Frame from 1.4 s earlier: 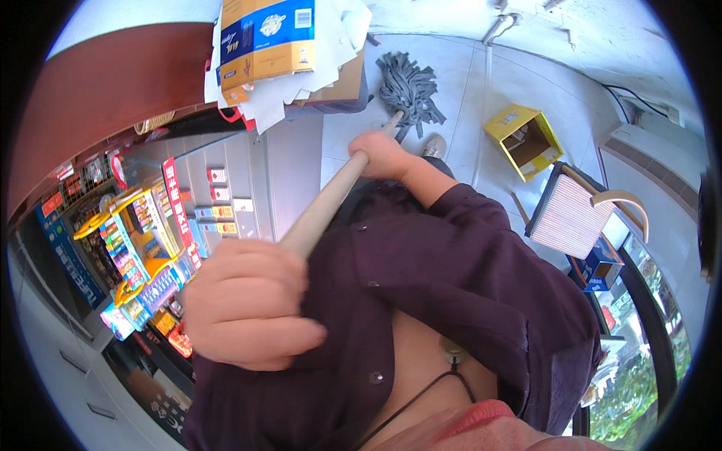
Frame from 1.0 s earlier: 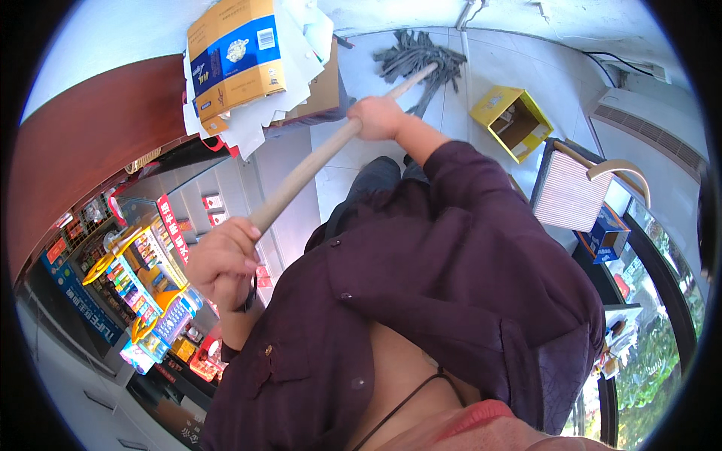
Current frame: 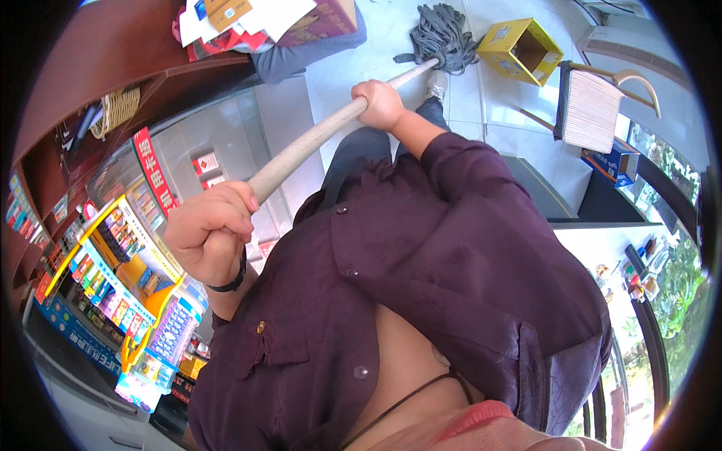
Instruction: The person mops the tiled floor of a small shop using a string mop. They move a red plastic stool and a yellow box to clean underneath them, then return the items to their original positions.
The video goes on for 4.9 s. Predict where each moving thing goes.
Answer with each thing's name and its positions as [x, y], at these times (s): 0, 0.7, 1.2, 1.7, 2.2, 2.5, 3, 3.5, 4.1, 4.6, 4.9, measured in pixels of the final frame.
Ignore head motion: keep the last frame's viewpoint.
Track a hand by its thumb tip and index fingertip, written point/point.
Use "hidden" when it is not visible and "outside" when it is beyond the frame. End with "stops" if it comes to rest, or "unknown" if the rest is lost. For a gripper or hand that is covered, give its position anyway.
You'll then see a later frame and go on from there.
gray string mop with wooden handle: [426, 67] [413, 130] [483, 157] [536, 208] [576, 193] [577, 131] [565, 87] [548, 85] [544, 75] [542, 74] [568, 86]
open yellow cardboard box: [521, 51] [521, 51] [521, 51] [521, 51] [521, 51] [521, 51] [521, 51] [521, 51] outside outside outside
left hand: [230, 227]/[245, 228] [241, 330]/[257, 332] [263, 256]/[277, 260] [518, 225]/[522, 231] [589, 141]/[591, 135] [517, 59]/[512, 54] [492, 44]/[497, 44] [493, 52]/[489, 52] [400, 17]/[397, 16] [377, 23]/[372, 19] [460, 39]/[457, 31]
right hand: [356, 107]/[358, 104] [326, 175]/[323, 173] [381, 168]/[373, 163] [464, 149]/[469, 142] [603, 213]/[597, 214] [616, 227]/[610, 232] [629, 215]/[622, 219] [636, 214]/[628, 217] [645, 192]/[638, 202] [640, 191]/[636, 200] [632, 189]/[626, 191]

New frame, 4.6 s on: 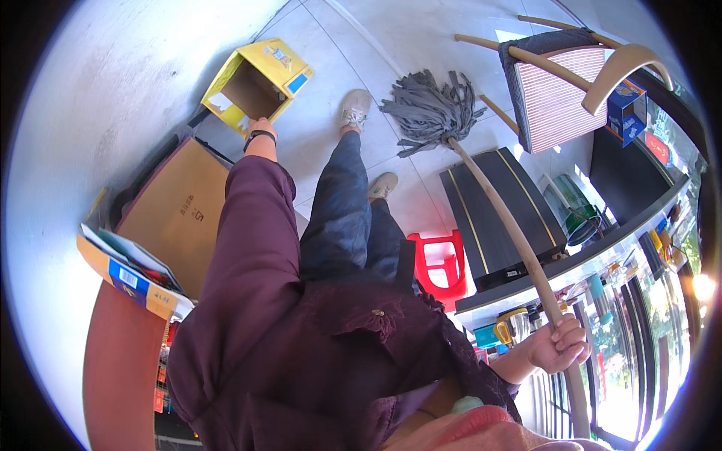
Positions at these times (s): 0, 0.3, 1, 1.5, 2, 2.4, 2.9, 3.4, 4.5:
gray string mop with wooden handle: [456, 147] [478, 211] [481, 377] [467, 335] outside hidden hidden [395, 25] [463, 312]
left hand: [269, 130]/[263, 124] [344, 122]/[339, 107] outside outside outside [621, 163]/[600, 164] unknown
right hand: [576, 341]/[563, 353] [563, 338]/[555, 338] [442, 278]/[455, 276] [361, 170]/[381, 175] [417, 4]/[438, 6] outside outside [291, 65]/[309, 64] [360, 245]/[360, 238]

